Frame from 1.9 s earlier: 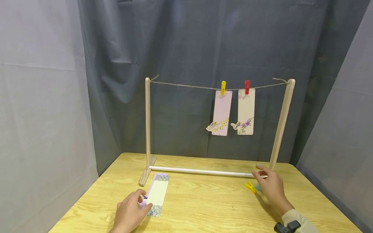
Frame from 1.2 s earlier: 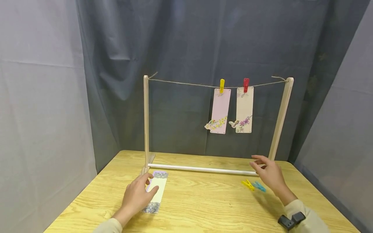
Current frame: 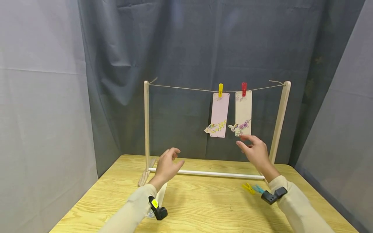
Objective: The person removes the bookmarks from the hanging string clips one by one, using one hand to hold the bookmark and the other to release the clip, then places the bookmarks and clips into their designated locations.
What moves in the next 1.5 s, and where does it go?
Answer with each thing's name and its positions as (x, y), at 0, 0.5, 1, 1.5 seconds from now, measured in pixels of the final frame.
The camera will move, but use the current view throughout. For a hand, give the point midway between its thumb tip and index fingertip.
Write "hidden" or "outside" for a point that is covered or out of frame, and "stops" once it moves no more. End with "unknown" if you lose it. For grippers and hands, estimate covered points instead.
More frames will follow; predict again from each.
left hand: (188, 155) (193, 148) (200, 138) (208, 132)
right hand: (242, 138) (242, 130) (238, 118) (235, 100)

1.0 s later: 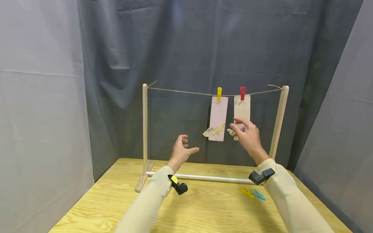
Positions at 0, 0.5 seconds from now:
left hand: (199, 141) (206, 135)
right hand: (236, 121) (234, 103)

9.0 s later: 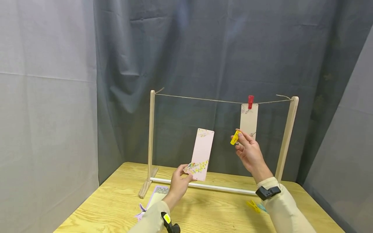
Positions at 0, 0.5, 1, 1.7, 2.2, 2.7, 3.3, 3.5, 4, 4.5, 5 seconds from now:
pink bookmark with bird and yellow flowers: (202, 155) (200, 158) (197, 163) (194, 167) (189, 169) (189, 174) (185, 172) (183, 173) (183, 175) (176, 179) (168, 184)
yellow clothespin: (235, 138) (236, 141) (234, 149) (240, 159) (242, 165) (243, 169) (247, 171) (246, 171) (245, 173) (249, 177) (260, 187)
left hand: (198, 169) (195, 172) (192, 176) (187, 180) (182, 182) (182, 186) (179, 186) (177, 187) (176, 189) (168, 192) (161, 199)
right hand: (242, 131) (242, 135) (241, 142) (245, 152) (247, 158) (248, 161) (253, 164) (253, 164) (250, 166) (254, 169) (265, 179)

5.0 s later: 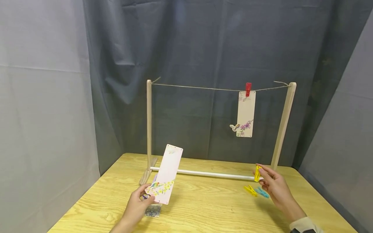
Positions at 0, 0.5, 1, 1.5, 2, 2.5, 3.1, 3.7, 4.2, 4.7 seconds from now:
pink bookmark with bird and yellow flowers: (168, 173) (167, 178) (167, 184) (166, 185) (164, 188) (163, 188) (159, 193) (160, 196) stops
yellow clothespin: (257, 173) (258, 180) (259, 190) (256, 194) (257, 198) (256, 198) (254, 196) stops
left hand: (162, 188) (160, 191) (159, 196) (158, 196) (156, 200) stops
right hand: (261, 166) (262, 171) (260, 179) (257, 184) (254, 190) stops

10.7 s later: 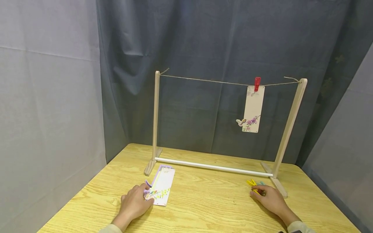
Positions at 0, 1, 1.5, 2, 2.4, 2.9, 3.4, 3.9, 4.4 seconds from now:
left hand: (159, 192) (159, 192) (160, 189) (160, 187) (165, 185) (175, 172) (184, 161) (198, 153) (211, 142)
right hand: (253, 188) (255, 185) (255, 183) (256, 179) (262, 172) (271, 164) (274, 150) (271, 133) (267, 123)

